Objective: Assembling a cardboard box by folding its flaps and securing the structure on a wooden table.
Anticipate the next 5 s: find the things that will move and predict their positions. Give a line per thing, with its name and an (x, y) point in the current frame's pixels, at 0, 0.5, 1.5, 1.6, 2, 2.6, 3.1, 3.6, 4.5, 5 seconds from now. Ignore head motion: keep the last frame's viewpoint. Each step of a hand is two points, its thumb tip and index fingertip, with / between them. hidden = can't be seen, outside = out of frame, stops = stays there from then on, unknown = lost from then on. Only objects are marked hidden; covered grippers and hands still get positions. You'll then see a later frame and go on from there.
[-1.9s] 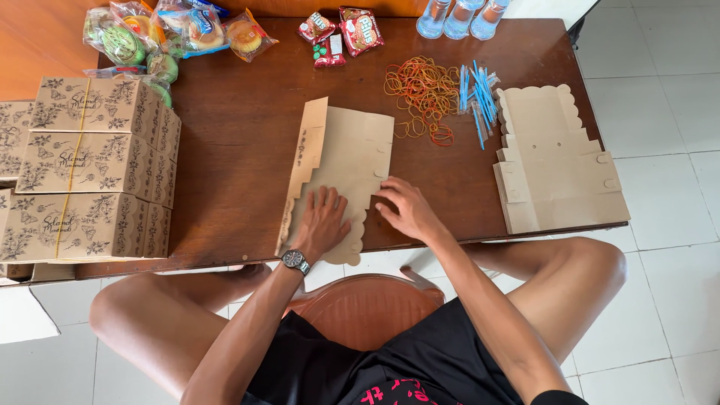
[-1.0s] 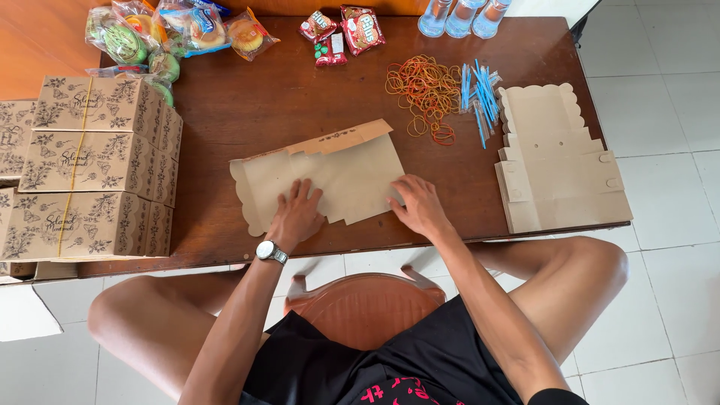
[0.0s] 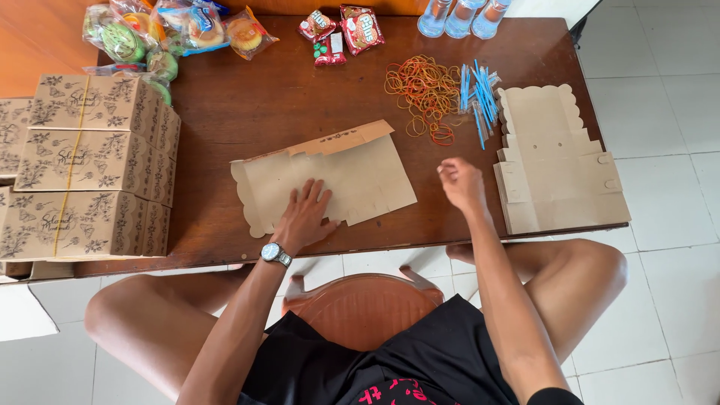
brown cardboard box blank with folded flaps: (324, 180) (331, 181) (334, 181) (336, 181) (335, 180) (334, 177) (335, 177) (336, 176) (342, 176) (343, 176)
single orange rubber band: (446, 168) (460, 127) stops
left hand: (335, 223)/(329, 194) (339, 226)/(346, 202) (278, 193)/(262, 169) (276, 188)/(264, 167) (263, 176)/(265, 156) (268, 170)/(265, 144) (293, 169)/(274, 135) (313, 162)/(287, 140) (297, 162)/(281, 140) (301, 165)/(279, 139)
right hand: (439, 170)/(443, 163) (385, 223)/(384, 196) stops

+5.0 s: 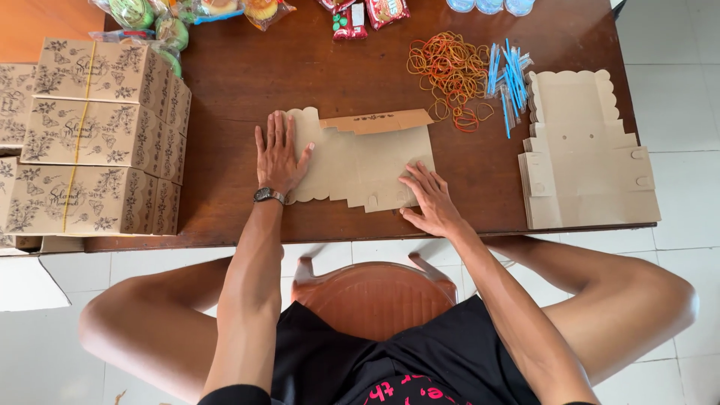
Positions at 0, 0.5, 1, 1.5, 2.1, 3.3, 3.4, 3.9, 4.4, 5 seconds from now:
left hand: (313, 145)/(290, 117) (305, 147)/(284, 130) (307, 146)/(284, 130) (303, 146)/(284, 134) (300, 152)/(282, 139) (270, 154)/(258, 133) (271, 144)/(262, 126) (265, 134)/(260, 125) (260, 137)/(262, 121) (264, 146)/(267, 140)

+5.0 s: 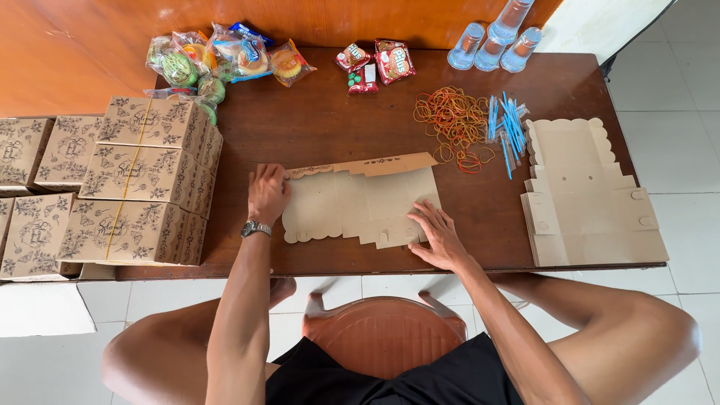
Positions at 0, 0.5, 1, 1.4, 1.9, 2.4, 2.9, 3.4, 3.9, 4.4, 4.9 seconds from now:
left hand: (282, 184)/(285, 180) (283, 185)/(282, 173) (279, 252)/(289, 235) (287, 240)/(289, 236) (286, 229)/(282, 222) (291, 231)/(284, 230) (280, 231)/(283, 229) (283, 232)/(283, 228) (303, 246)/(300, 225) (307, 222)/(311, 220) (324, 232)/(336, 228)

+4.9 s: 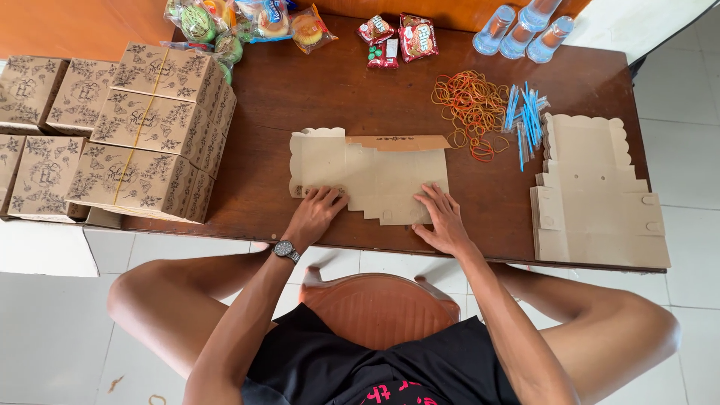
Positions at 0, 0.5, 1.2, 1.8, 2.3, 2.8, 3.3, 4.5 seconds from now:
left hand: (333, 204)/(345, 201) (327, 205)/(336, 202) (306, 210)/(318, 202) (290, 211)/(302, 202) (312, 208)/(310, 206) (336, 211)/(341, 202) (339, 221)/(348, 207) (373, 217)/(373, 199)

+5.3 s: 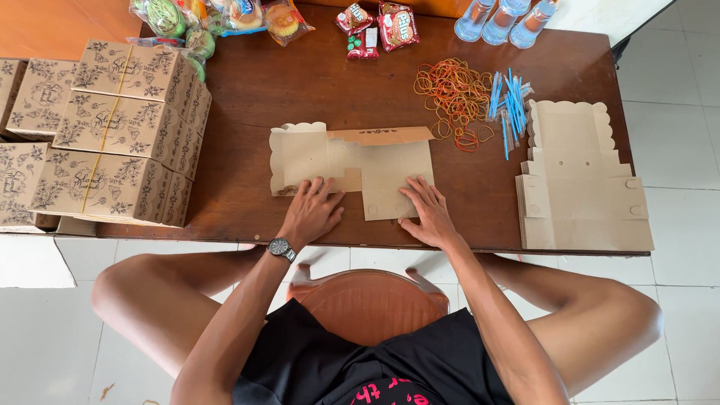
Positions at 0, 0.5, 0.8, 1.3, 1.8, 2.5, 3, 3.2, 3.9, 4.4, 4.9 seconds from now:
left hand: (341, 208)/(341, 195) (339, 211)/(339, 195) (336, 209)/(335, 196) (334, 208)/(331, 193) (345, 211)/(340, 193) (349, 207)/(357, 190) (348, 204)/(353, 194) (352, 213)/(362, 202) (342, 214)/(362, 207) (351, 210)/(362, 197) (355, 210)/(368, 190)

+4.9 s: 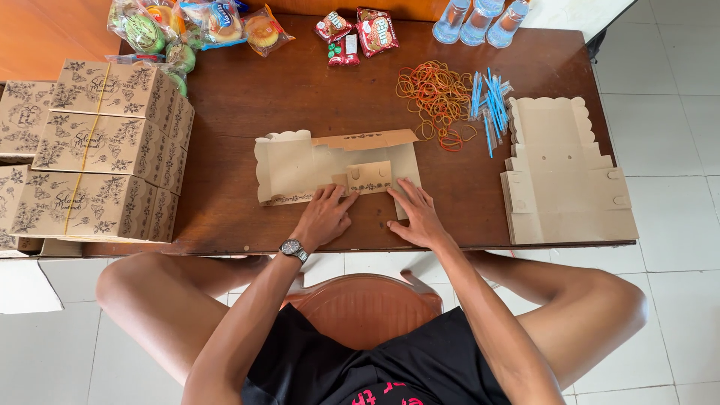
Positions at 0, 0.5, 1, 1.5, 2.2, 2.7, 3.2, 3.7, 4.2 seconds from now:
left hand: (344, 215)/(356, 195) (346, 215)/(359, 196) (347, 215)/(359, 196) (347, 215)/(359, 196) (347, 215)/(359, 195) (361, 216)/(374, 191) (357, 213)/(365, 193) (349, 213)/(353, 196) (347, 213)/(347, 196)

